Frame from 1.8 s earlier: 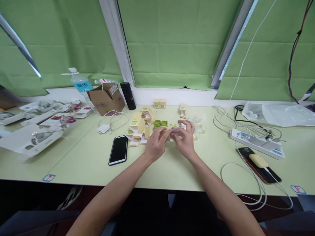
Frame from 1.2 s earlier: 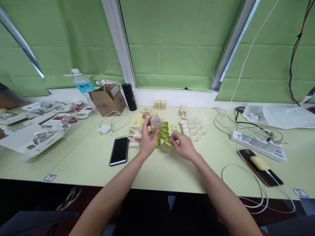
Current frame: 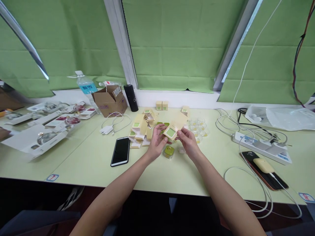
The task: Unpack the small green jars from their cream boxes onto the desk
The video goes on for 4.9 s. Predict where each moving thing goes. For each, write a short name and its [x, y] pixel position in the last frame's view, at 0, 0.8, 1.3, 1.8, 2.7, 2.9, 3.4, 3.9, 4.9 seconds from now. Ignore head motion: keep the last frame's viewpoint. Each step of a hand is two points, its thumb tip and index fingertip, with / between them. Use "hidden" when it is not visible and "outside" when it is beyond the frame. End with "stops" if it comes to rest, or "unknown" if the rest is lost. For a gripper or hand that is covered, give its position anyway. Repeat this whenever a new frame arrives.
cream box with green label: [174, 128] [174, 127] [172, 127] [175, 126] [175, 129] [175, 129] [175, 131] [171, 134] [162, 123]
left hand: [169, 137]/[164, 126] [169, 137]/[164, 129] [170, 140]/[164, 129] [171, 138]/[165, 129] [176, 143]/[167, 128] [176, 143]/[168, 128] [172, 137]/[169, 140] [167, 132]/[163, 141] [158, 126]/[158, 134]

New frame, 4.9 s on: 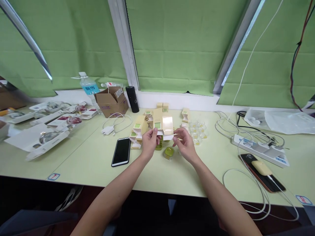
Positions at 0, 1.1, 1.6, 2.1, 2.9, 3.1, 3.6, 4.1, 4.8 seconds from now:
cream box with green label: [163, 124] [175, 110] hidden hidden [178, 112] stops
green square jar base: [169, 151] [169, 151] [169, 151] [169, 151] [169, 151] [168, 150] [172, 142] [181, 135] [156, 125]
clear plastic jar cover: [169, 156] [169, 156] [169, 156] [169, 156] [168, 156] [168, 155] [168, 150] [170, 146] [168, 148]
pale pink cylindrical insert: hidden hidden hidden hidden hidden hidden hidden [177, 138] [155, 129]
left hand: [159, 127]/[159, 135] [159, 127]/[158, 131] [160, 127]/[158, 131] [160, 128]/[158, 131] [163, 142]/[167, 136] [166, 154]/[171, 144] [171, 153]/[170, 145] [172, 151]/[171, 138] [159, 129]/[153, 121]
right hand: [174, 136]/[177, 133] [175, 117]/[176, 118] unknown

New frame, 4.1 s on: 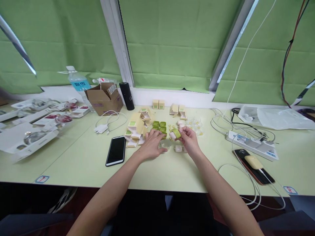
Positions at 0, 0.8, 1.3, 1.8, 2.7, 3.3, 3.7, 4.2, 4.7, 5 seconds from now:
green square jar base: [177, 133] [150, 123] [153, 124] [154, 124] [162, 130] [160, 132] stops
clear plastic jar cover: [165, 144] [163, 146] [206, 138] [202, 138] stops
pale pink cylindrical insert: [173, 136] [151, 127] [153, 128] [155, 129] [163, 134] [163, 135] [164, 134] [164, 133] [164, 134] [167, 132]
left hand: [168, 149]/[167, 136] [155, 127]/[148, 119] [157, 129]/[151, 120] [157, 129]/[151, 121] [167, 137]/[160, 129] [161, 135]/[163, 129] [160, 134]/[162, 129] [162, 135]/[164, 128] [159, 134]/[163, 130] [164, 138]/[163, 127]
right hand: [179, 129]/[180, 132] [170, 147]/[168, 151] [214, 140]/[208, 142] [209, 131]/[205, 130] [166, 137]/[165, 130] [164, 137]/[161, 130] [164, 137]/[160, 130] [165, 136]/[162, 130] [164, 137]/[161, 130] [166, 135]/[166, 128]

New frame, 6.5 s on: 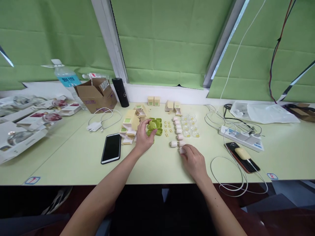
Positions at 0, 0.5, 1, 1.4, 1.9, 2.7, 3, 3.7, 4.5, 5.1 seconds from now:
green square jar base: [153, 125] [154, 126] [154, 125] [156, 126] [161, 128] [162, 130] stops
left hand: [156, 129]/[152, 121] [157, 129]/[152, 121] [157, 129]/[153, 121] [158, 130]/[155, 122] [162, 132]/[159, 123] [156, 128]/[158, 135] [159, 129]/[160, 136] [159, 129]/[161, 135] [166, 139]/[164, 128] [166, 137]/[164, 128]
right hand: [186, 152]/[182, 149] [184, 155]/[183, 148] [186, 153]/[189, 146] [209, 115]/[211, 118] [170, 128]/[170, 124] [162, 135]/[162, 124] [161, 135]/[161, 126] [161, 136]/[160, 126] [164, 132]/[161, 133] [166, 131]/[163, 133]

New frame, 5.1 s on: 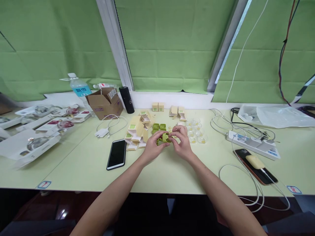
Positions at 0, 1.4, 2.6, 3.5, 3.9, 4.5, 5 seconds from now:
green square jar base: [165, 138] [165, 142] [162, 144] stops
small gold metal piece: [169, 135] [175, 139] [175, 139] hidden hidden hidden hidden
cream box with green label: [155, 107] [155, 107] [155, 107] [155, 107] [159, 110] [163, 113] [165, 116]
left hand: [170, 143]/[168, 134] [166, 146]/[167, 139] [162, 148]/[164, 141] [156, 113]/[156, 106] [164, 110]/[162, 102] [167, 112]/[164, 108] [163, 120]/[168, 109]
right hand: [170, 137]/[167, 139] [180, 139]/[178, 142] [183, 131]/[180, 133] [168, 140]/[166, 143] [167, 141]/[166, 145] [167, 141]/[167, 146] [168, 139]/[168, 141]

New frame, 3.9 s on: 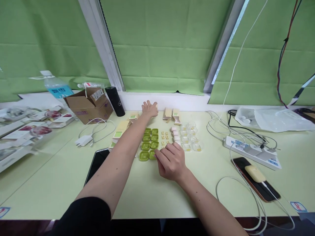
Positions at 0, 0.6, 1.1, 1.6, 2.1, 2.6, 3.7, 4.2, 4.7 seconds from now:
cream box with green label: hidden hidden hidden [159, 109] [154, 143] [157, 147] stops
cream box with green label: [150, 113] [155, 117] [159, 119] [154, 120] [146, 122] stops
left hand: [158, 113]/[156, 104] [161, 115]/[158, 110] [156, 124]/[161, 112] [162, 116]/[161, 108] [156, 143]/[151, 132] [148, 146]/[158, 142] [148, 151]/[158, 143] [151, 152]/[154, 140] [154, 152]/[156, 143]
right hand: [157, 153]/[156, 158] [156, 154]/[156, 159] [159, 150]/[158, 153] [165, 146]/[162, 147] [155, 158]/[160, 137] [157, 156]/[161, 140] [161, 151]/[162, 135] [170, 142]/[173, 133] [174, 143]/[165, 142]

